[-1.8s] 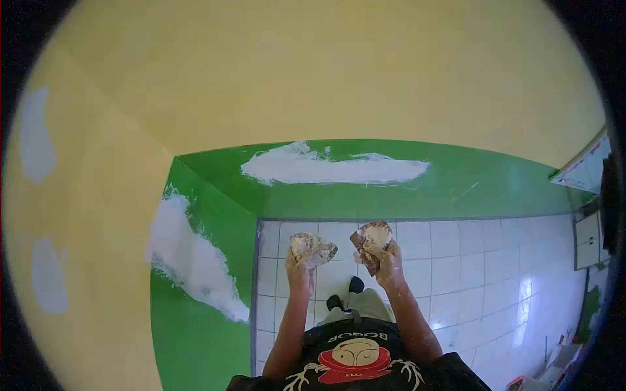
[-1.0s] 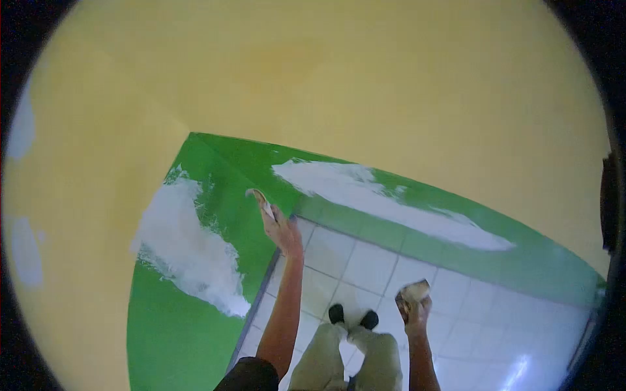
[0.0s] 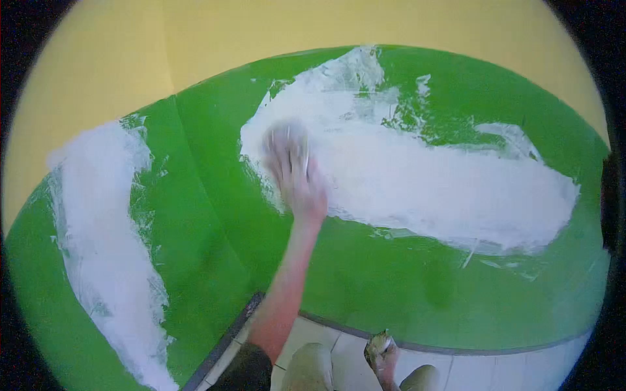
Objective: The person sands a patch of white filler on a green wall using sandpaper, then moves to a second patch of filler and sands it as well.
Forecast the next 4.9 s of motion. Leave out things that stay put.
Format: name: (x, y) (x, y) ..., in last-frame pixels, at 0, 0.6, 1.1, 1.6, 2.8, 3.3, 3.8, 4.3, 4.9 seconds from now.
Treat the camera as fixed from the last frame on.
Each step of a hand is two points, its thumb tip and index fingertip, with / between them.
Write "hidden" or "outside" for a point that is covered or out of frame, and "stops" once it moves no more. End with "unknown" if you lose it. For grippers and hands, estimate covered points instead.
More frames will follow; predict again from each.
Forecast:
white-crusted gray sandpaper: (288, 145) (324, 115) (333, 167) (288, 196) (236, 126) (246, 154) (264, 192) (241, 152) (271, 188)
brown sandpaper with yellowish center: (379, 347) (465, 175) (460, 175) (465, 176) (470, 181) (469, 186) (469, 187) (467, 187) (460, 184)
left hand: (313, 153)/(298, 126) (344, 135)/(339, 102) (348, 183)/(341, 153) (305, 207)/(291, 184) (256, 138)/(236, 119) (265, 166)/(248, 144) (275, 197)/(262, 176) (253, 163)/(237, 143) (283, 194)/(266, 172)
right hand: (387, 335)/(384, 331) (456, 170)/(464, 163) (458, 174)/(478, 163) (460, 179)/(474, 169) (460, 175)/(468, 169) (461, 181)/(467, 174) (462, 182)/(469, 176) (460, 178)/(466, 173) (452, 177)/(460, 173)

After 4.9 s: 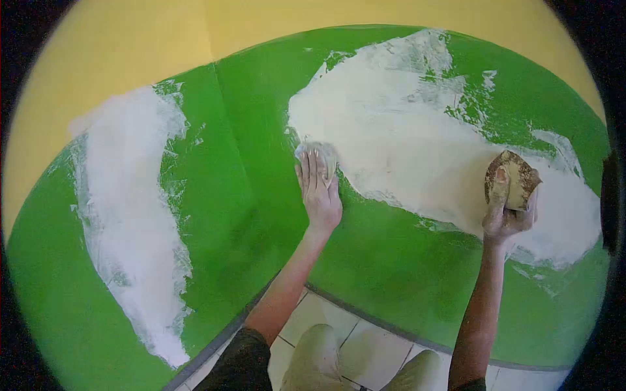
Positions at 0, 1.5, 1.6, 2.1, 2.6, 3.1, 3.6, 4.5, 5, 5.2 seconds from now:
white-crusted gray sandpaper: (317, 160) (313, 118) (359, 177) (350, 200) (318, 176) (309, 138) (302, 95) (320, 73) (336, 100) (326, 67)
brown sandpaper with yellowish center: (512, 180) (498, 180) (499, 181) (499, 182) (503, 185) (505, 188) (508, 190) (509, 194) (510, 198) (510, 199)
left hand: (329, 167)/(313, 143) (334, 132)/(304, 115) (362, 181)/(342, 153) (364, 205)/(348, 182) (335, 188)/(317, 167) (328, 149)/(308, 128) (326, 118)/(305, 97) (348, 101)/(326, 73) (354, 124)/(339, 94) (345, 86)/(325, 58)
right hand: (505, 171)/(513, 168) (490, 171)/(500, 176) (493, 171)/(502, 174) (492, 173)/(501, 165) (491, 174)/(500, 173) (496, 173)/(503, 175) (496, 173)/(502, 175) (498, 174)/(510, 169) (496, 181)/(510, 174) (492, 176)/(507, 168)

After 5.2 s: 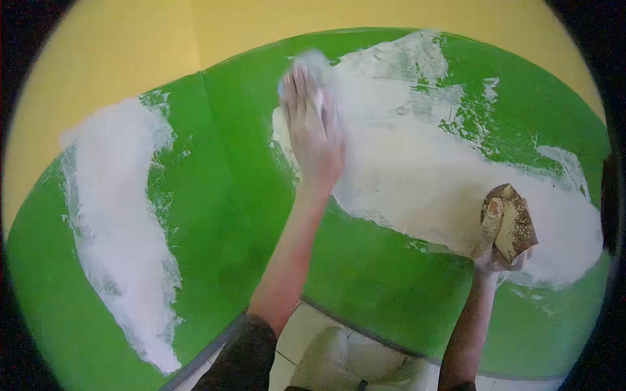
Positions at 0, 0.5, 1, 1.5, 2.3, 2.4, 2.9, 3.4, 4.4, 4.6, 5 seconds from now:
white-crusted gray sandpaper: (307, 77) (335, 62) (329, 86) (354, 75) (301, 87) (372, 112) (318, 159) (344, 231) (324, 174) (372, 224) (379, 150)
brown sandpaper with yellowish center: (510, 222) (507, 221) (503, 223) (503, 224) (502, 220) (502, 222) (503, 227) (504, 224) (500, 226) stops
left hand: (328, 97)/(306, 68) (363, 96)/(343, 64) (350, 117)/(333, 84) (376, 105)/(363, 71) (325, 112)/(304, 88) (368, 144)/(351, 110) (332, 177)/(319, 148) (350, 241)/(343, 220) (352, 194)/(339, 163) (369, 227)/(354, 198) (392, 176)/(387, 140)
right hand: (490, 196)/(507, 188) (494, 207)/(505, 202) (486, 205)/(501, 195) (483, 210)/(499, 205) (488, 207)/(500, 202) (491, 208)/(504, 208) (495, 206)/(497, 213) (493, 213)/(504, 208) (486, 207)/(501, 208) (488, 206)/(502, 212) (488, 205)/(497, 220)

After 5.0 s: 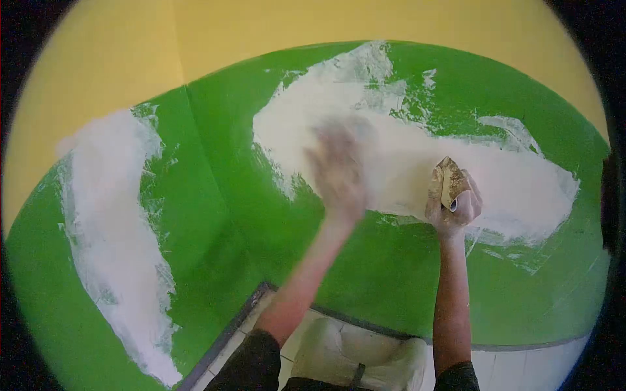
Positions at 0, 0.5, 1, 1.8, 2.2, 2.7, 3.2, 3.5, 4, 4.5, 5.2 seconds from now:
white-crusted gray sandpaper: (344, 141) (343, 101) (332, 140) (311, 117) (277, 113) (267, 117) (284, 108) (307, 110) (300, 112) (304, 111) (240, 126)
brown sandpaper with yellowish center: (450, 184) (446, 192) (447, 195) (451, 200) (452, 202) (452, 203) (455, 201) (454, 202) stops
left hand: (357, 161)/(350, 131) (353, 124)/(346, 90) (335, 154)/(325, 125) (315, 139)/(313, 111) (289, 131)/(280, 108) (282, 131)/(272, 111) (294, 123)/(285, 103) (308, 129)/(303, 100) (301, 126)/(299, 101) (303, 130)/(296, 102) (253, 141)/(240, 128)
right hand: (440, 172)/(450, 182) (438, 185)/(445, 179) (439, 187)/(447, 189) (440, 185)/(445, 184) (439, 189)/(452, 186) (444, 191)/(446, 187) (445, 192)/(450, 182) (443, 190)/(445, 189) stops

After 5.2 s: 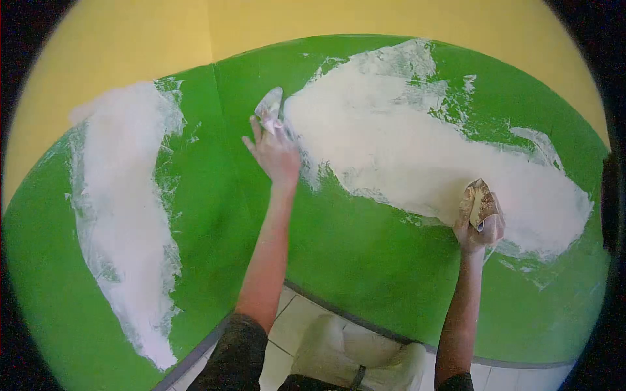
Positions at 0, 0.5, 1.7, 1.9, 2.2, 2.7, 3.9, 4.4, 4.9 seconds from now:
white-crusted gray sandpaper: (270, 109) (258, 121) (379, 186) (395, 181) (434, 191) (454, 246) (540, 242) (515, 181) (375, 81)
brown sandpaper with yellowish center: (479, 204) (479, 205) (490, 196) (488, 198) (498, 206) (477, 221) (348, 143) (317, 100) (313, 99)
left hand: (282, 125)/(269, 111) (275, 130)/(266, 114) (378, 200)/(386, 194) (393, 196)/(388, 169) (432, 187)/(420, 169) (461, 212)/(464, 193) (359, 152)/(344, 138) (328, 103)/(324, 78) (327, 104)/(320, 80)
right hand: (473, 191)/(481, 186) (473, 193)/(481, 191) (478, 191)/(484, 188) (479, 191)/(481, 185) (496, 199)/(491, 187) (471, 230)/(485, 178) (537, 239)/(567, 209) (498, 191)/(516, 165) (373, 116)/(353, 82)

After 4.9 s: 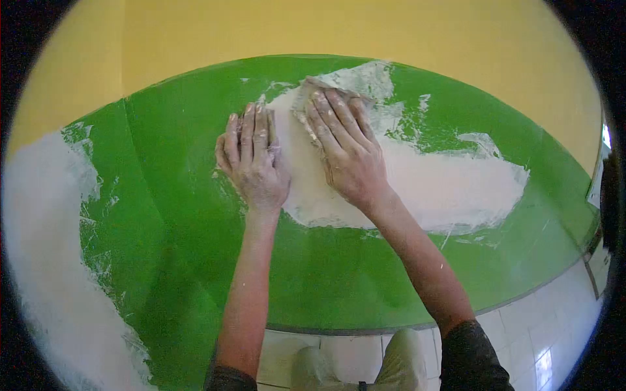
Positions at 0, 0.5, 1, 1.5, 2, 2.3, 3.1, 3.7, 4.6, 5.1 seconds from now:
white-crusted gray sandpaper: (333, 108) (335, 119) (383, 170) (474, 199) (480, 204) (488, 216) (429, 207) (439, 184) (447, 167) (418, 165)
brown sandpaper with yellowish center: (257, 134) (262, 133) (271, 143) (270, 148) (276, 146) (277, 149) (277, 153) (277, 155) (317, 167) (316, 165)
left hand: (275, 138)/(263, 109) (280, 139)/(265, 111) (281, 145)/(267, 116) (281, 150)/(263, 124) (287, 148)/(273, 121) (287, 149)/(274, 122) unknown
right hand: (331, 146)/(308, 110) (339, 168)/(321, 135) (378, 204)/(369, 176) (455, 207)/(466, 187) (466, 209)/(477, 193) (477, 217)/(489, 202) (423, 221)/(432, 200) (435, 205)/(440, 179) (423, 188)/(435, 159) (400, 190)/(401, 160)

